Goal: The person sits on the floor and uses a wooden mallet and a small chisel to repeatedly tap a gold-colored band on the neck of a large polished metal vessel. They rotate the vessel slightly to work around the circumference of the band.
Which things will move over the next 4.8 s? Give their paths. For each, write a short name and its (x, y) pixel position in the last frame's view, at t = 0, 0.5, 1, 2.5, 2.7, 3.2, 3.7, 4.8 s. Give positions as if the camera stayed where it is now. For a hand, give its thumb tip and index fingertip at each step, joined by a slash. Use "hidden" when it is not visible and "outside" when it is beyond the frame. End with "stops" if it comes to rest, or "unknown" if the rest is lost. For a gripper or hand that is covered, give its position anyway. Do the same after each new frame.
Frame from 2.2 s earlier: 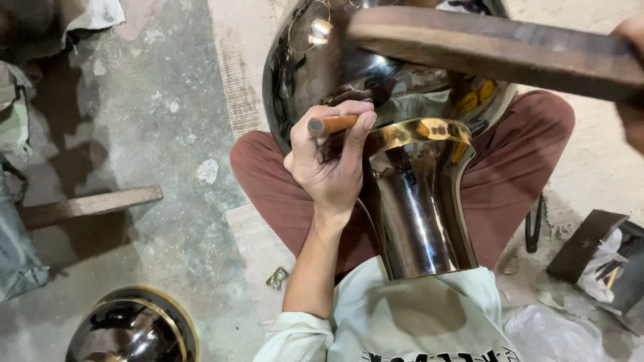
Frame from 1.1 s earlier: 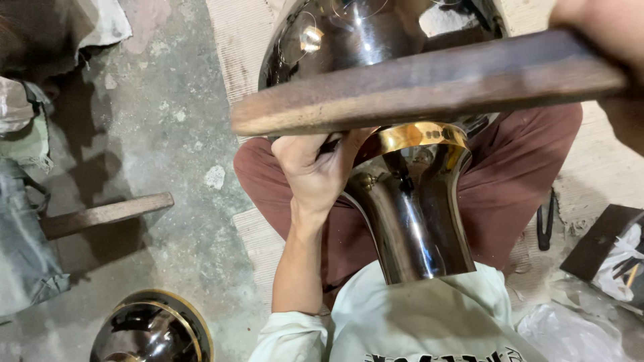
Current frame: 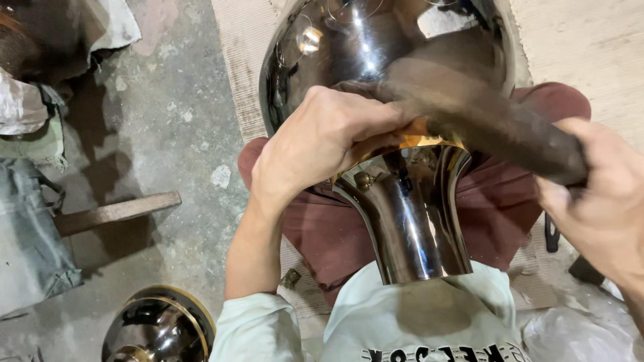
flat wooden mallet: (488, 119) (580, 103) (594, 141) (512, 61) (496, 49) (381, 112) (436, 81) (599, 120)
small orange-handled chisel: (415, 125) (421, 107) (439, 120) (339, 119) (336, 122) hidden hidden (436, 130)
left hand: (394, 139)/(404, 116) (392, 122)/(422, 88) (399, 122)/(446, 98) (375, 111)/(344, 99) (370, 113)/(340, 104) (357, 140)/(349, 136) (380, 119)/(368, 110) (413, 145)/(435, 113)
right hand: (541, 170)/(554, 142) (518, 174)/(546, 163) (531, 171)/(550, 171) (583, 84)/(573, 57) (575, 66)/(559, 42) (530, 79)/(493, 39) (547, 100)/(531, 40) (530, 160)/(553, 128)

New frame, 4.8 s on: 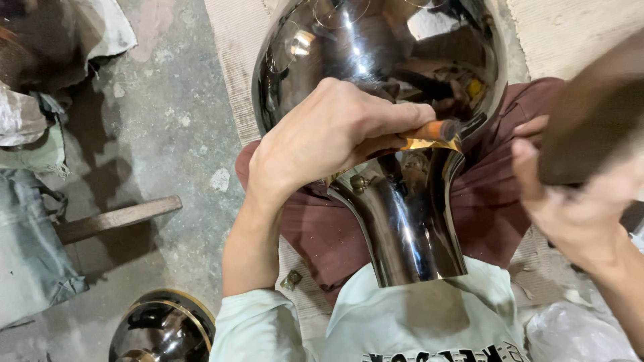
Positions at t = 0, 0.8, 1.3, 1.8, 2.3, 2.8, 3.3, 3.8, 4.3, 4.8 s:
flat wooden mallet: (596, 116) (591, 130) (602, 137) (583, 103) (494, 89) (481, 67) (406, 102) (427, 93) (464, 89) (549, 140)
small orange-handled chisel: (431, 131) (445, 120) (455, 122) (429, 104) (379, 114) (339, 122) hidden hidden hidden (437, 125)
left hand: (408, 146)/(429, 113) (404, 127)/(447, 110) (420, 125)/(461, 109) (406, 125)/(428, 85) (393, 120)/(387, 96) (371, 115)/(338, 103) (354, 130)/(342, 126) (351, 128)/(355, 118) (389, 118)/(396, 95) (409, 135)/(430, 113)
right hand: (528, 157)/(550, 125) (521, 166)/(552, 148) (538, 155)/(563, 144) (556, 156)/(573, 103) (583, 126)/(581, 77) (574, 85)/(558, 42) (555, 88)/(536, 47) (557, 87)/(538, 47) (580, 126)/(563, 88) (524, 160)/(535, 131)

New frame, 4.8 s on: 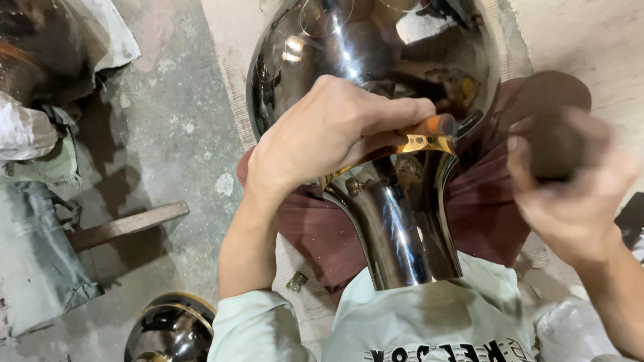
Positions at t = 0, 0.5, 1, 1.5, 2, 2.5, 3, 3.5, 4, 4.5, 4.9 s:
flat wooden mallet: (551, 136) (568, 101) (590, 133) (568, 154) (606, 104) (517, 63) (464, 53) (390, 110) (442, 63) (575, 88) (494, 122)
small orange-handled chisel: (433, 126) (433, 110) (442, 117) (454, 126) (429, 111) (349, 116) (341, 130) (369, 124) (398, 119) (430, 113) (429, 131)
left hand: (405, 137)/(425, 114) (402, 131)/(438, 96) (394, 122)/(452, 87) (419, 123)/(464, 108) (386, 121)/(423, 92) (374, 111)/(358, 95) (370, 123)/(340, 114) (357, 139)/(346, 126) (373, 126)/(372, 107) (402, 130)/(422, 98) (422, 141)/(449, 116)
right hand: (526, 157)/(537, 126) (526, 154)/(558, 129) (511, 162)/(541, 142) (541, 151)/(558, 140) (569, 141)/(568, 117) (560, 104)/(569, 71) (583, 79)/(575, 35) (564, 83)/(553, 41) (568, 94)/(562, 52) (571, 140)/(573, 104) (527, 153)/(559, 127)

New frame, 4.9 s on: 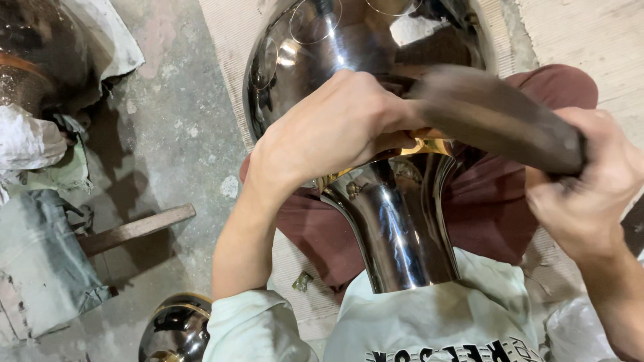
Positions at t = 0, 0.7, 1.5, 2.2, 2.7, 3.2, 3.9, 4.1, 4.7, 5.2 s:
flat wooden mallet: (498, 119) (496, 112) (599, 133) (606, 95) (514, 68) (473, 47) (446, 99) (455, 91) (610, 117) (597, 162)
small orange-handled chisel: (428, 132) (451, 118) (460, 129) (437, 111) (351, 116) (347, 125) (393, 122) (407, 121) (449, 118) (455, 138)
left hand: (421, 142)/(448, 116) (399, 121)/(466, 95) (422, 122)/(466, 109) (399, 118)/(436, 86) (379, 114)/(364, 93) (377, 122)/(351, 109) (378, 135)/(372, 118) (388, 129)/(393, 118) (408, 125)/(437, 106) (424, 138)/(451, 121)
right hand: (532, 149)/(565, 122) (515, 168)/(535, 131) (527, 155)/(563, 135) (556, 155)/(573, 102) (569, 123)/(572, 68) (573, 92)/(562, 60) (561, 109)/(546, 75) (562, 118)/(549, 86) (525, 141)/(561, 111) (513, 144)/(555, 125)

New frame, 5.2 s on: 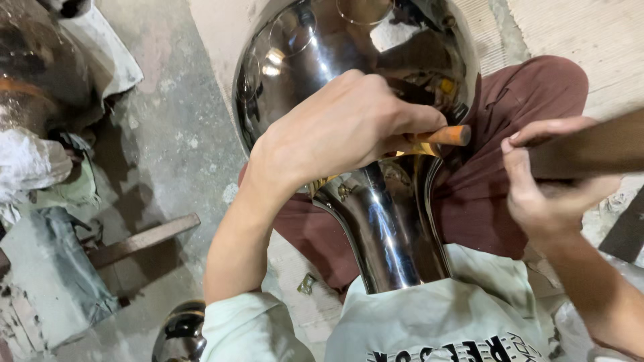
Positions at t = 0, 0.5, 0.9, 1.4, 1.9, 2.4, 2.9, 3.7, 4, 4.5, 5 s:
flat wooden mallet: (592, 151) (491, 120) (596, 150) (601, 157) (619, 165) (628, 105) (507, 84) (455, 89) (505, 87) (529, 118) (574, 181)
small orange-handled chisel: (445, 136) (451, 120) (451, 125) (456, 133) (436, 109) (432, 107) (352, 120) hidden hidden (432, 118) (453, 136)
left hand: (414, 138)/(439, 119) (412, 113)/(468, 97) (409, 111)/(468, 98) (428, 126)/(449, 119) (383, 124)/(434, 83) (384, 120)/(425, 86) (380, 120)/(358, 106) (371, 134)/(367, 122) (391, 125)/(390, 110) (395, 119)/(435, 93) (429, 142)/(456, 121)
right hand: (507, 137)/(547, 117) (482, 167)/(504, 151) (493, 170)/(515, 161) (515, 162)/(541, 154) (554, 157)/(584, 146) (569, 141)/(585, 99) (586, 120)/(566, 70) (568, 40)/(546, 0) (591, 68)/(571, 29) (551, 160)/(566, 130) (517, 173)/(541, 158)

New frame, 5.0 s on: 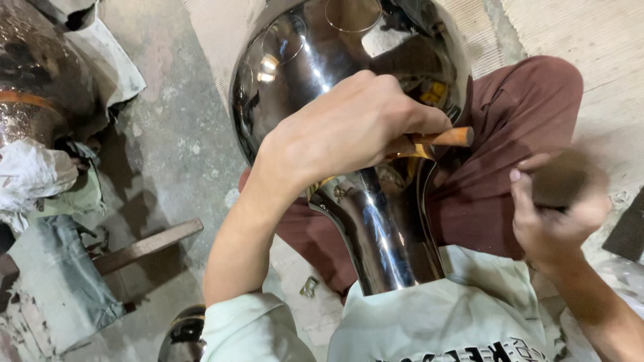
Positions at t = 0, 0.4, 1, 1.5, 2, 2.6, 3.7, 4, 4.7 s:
flat wooden mallet: (560, 179) (514, 159) (469, 211) (469, 211) (469, 211) (479, 200) (494, 156) (566, 135) (560, 149)
small orange-handled chisel: (448, 137) (393, 271) (393, 280) (394, 287) (369, 290) (332, 194) (390, 117) (394, 111) (430, 138)
left hand: (424, 143)/(450, 122) (396, 236)/(393, 235) (467, 356)/(471, 358) (420, 255)/(426, 249) (392, 270)/(391, 258) (338, 209)/(339, 195) (373, 133)/(391, 94) (373, 135)/(397, 93) (392, 138)/(434, 116)
right hand: (516, 172)/(539, 156) (487, 192)/(512, 168) (483, 219)/(422, 223) (471, 228)/(424, 241) (439, 255)/(406, 244) (470, 212)/(500, 168) (512, 201)/(528, 181) (512, 185)/(540, 180) (547, 162)/(595, 142)

